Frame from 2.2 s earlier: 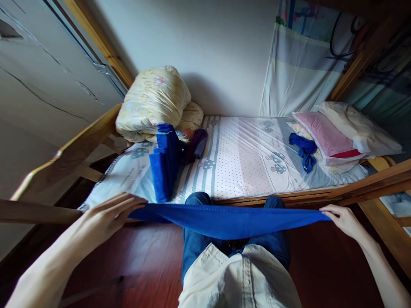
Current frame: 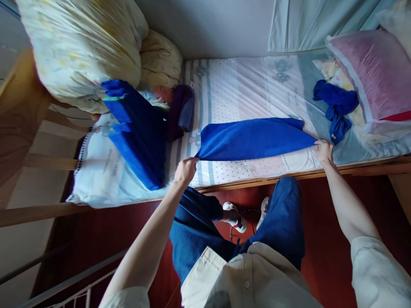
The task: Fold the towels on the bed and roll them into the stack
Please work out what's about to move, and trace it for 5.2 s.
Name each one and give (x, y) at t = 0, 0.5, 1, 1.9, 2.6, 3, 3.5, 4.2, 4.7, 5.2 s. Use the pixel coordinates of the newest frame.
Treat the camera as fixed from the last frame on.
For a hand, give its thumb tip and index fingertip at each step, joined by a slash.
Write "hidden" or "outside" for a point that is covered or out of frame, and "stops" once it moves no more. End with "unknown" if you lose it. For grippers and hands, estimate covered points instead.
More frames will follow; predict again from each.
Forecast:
blue towel: (254, 139) (255, 145) (254, 147) (246, 135) stops
left hand: (196, 161)/(201, 162) (197, 173)/(201, 173) (198, 175)/(201, 177) (244, 160)/(241, 151) (243, 161)/(242, 150) (244, 161)/(242, 150) (244, 159)/(243, 150) (234, 159)/(241, 155) (202, 158)/(209, 155) (207, 130)/(210, 124)
right hand: (316, 145)/(311, 143) (309, 159)/(303, 158) (312, 163)/(305, 162) (240, 151)/(234, 145) (288, 146)/(285, 140) (301, 146)/(299, 140) (251, 150)/(252, 140) (248, 151)/(247, 144) stops

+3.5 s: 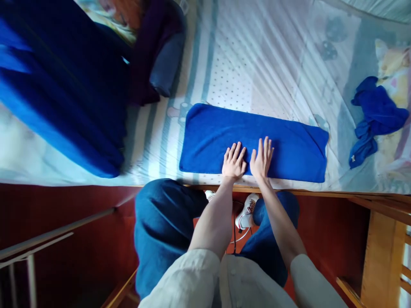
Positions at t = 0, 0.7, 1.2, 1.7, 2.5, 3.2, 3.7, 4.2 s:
left hand: (244, 160)/(246, 147) (231, 158)/(241, 154) (188, 147)/(198, 143) (202, 105)/(208, 96) (221, 121)/(217, 108) (253, 138)/(256, 124) stops
right hand: (257, 152)/(261, 138) (252, 150)/(252, 139) (251, 151)/(252, 139) (251, 151)/(252, 139) (250, 151)/(251, 139) (247, 150)/(248, 141) (333, 130)/(335, 129) (328, 128)/(329, 129)

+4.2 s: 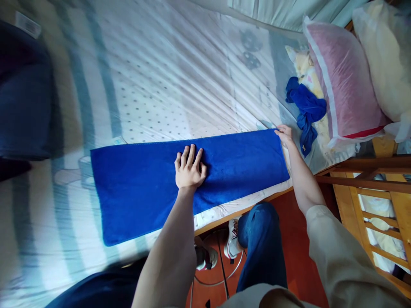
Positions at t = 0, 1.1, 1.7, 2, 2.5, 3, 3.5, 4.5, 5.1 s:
left hand: (206, 163)/(204, 147) (205, 162)/(203, 147) (205, 162)/(203, 147) (206, 163)/(202, 147) (204, 162)/(201, 146) (145, 186)/(128, 169) (148, 250)/(141, 231) (150, 160)/(123, 144) (196, 160)/(189, 147)
right hand: (276, 128)/(277, 127) (248, 145)/(252, 131) (270, 144)/(273, 133) (270, 165)/(271, 152) (273, 163)/(275, 150) (273, 163)/(276, 152) (270, 239)/(264, 222) (235, 211)/(235, 208) (231, 207)/(232, 206)

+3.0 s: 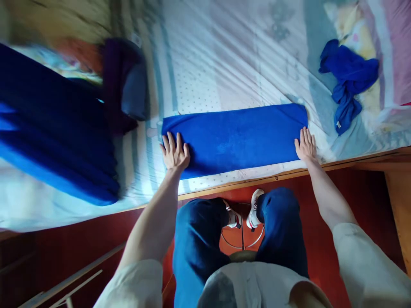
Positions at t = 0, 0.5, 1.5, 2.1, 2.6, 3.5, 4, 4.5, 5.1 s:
blue towel: (238, 139) (238, 139) (238, 139) (238, 139) (240, 137) (248, 151) (341, 196) hidden hidden
left hand: (189, 143)/(180, 130) (189, 188)/(186, 175) (193, 125)/(178, 113) (223, 128)/(219, 118) (240, 109)/(240, 106) (240, 80)/(243, 86) unknown
right hand: (296, 138)/(301, 128) (280, 201)/(277, 187) (251, 173)/(252, 172) (248, 169)/(250, 169) (242, 164)/(243, 166) (282, 176)/(279, 178) unknown

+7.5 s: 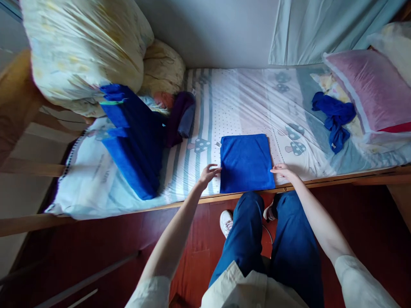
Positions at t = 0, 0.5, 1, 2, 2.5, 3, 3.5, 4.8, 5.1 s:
left hand: (223, 167)/(218, 165) (224, 140)/(224, 138) (222, 139)/(219, 137) (235, 145)/(230, 136) (233, 168)/(230, 158) (231, 193)/(225, 179) (224, 192)/(228, 182) (220, 176)/(217, 182) (221, 176)/(219, 182)
right hand: (267, 170)/(274, 169) (263, 141)/(262, 140) (264, 137)/(261, 135) (252, 145)/(254, 135) (260, 158)/(263, 147) (259, 185)/(265, 172) (265, 186)/(258, 178) (265, 170)/(271, 176) (267, 169)/(275, 176)

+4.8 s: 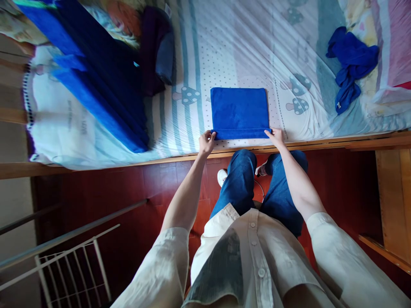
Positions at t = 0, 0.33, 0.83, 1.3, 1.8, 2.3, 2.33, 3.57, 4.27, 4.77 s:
blue towel: (240, 114) (240, 114) (240, 117) (240, 117) (240, 117) (240, 115) (240, 115) (240, 119) (239, 123) (240, 123)
left hand: (214, 132)/(212, 138) (215, 133)/(214, 138) (215, 135)/(214, 140) (215, 135)/(215, 140) (215, 138)/(213, 131) (223, 143)/(227, 131) (223, 142)/(227, 131) (217, 130)/(216, 131) (215, 134)/(212, 137) (215, 134)/(212, 139)
right hand: (262, 129)/(268, 135) (265, 128)/(272, 135) (265, 131)/(271, 137) (266, 131)/(271, 137) (268, 128)/(268, 124) (264, 138)/(259, 132) (264, 137)/(259, 132) unknown

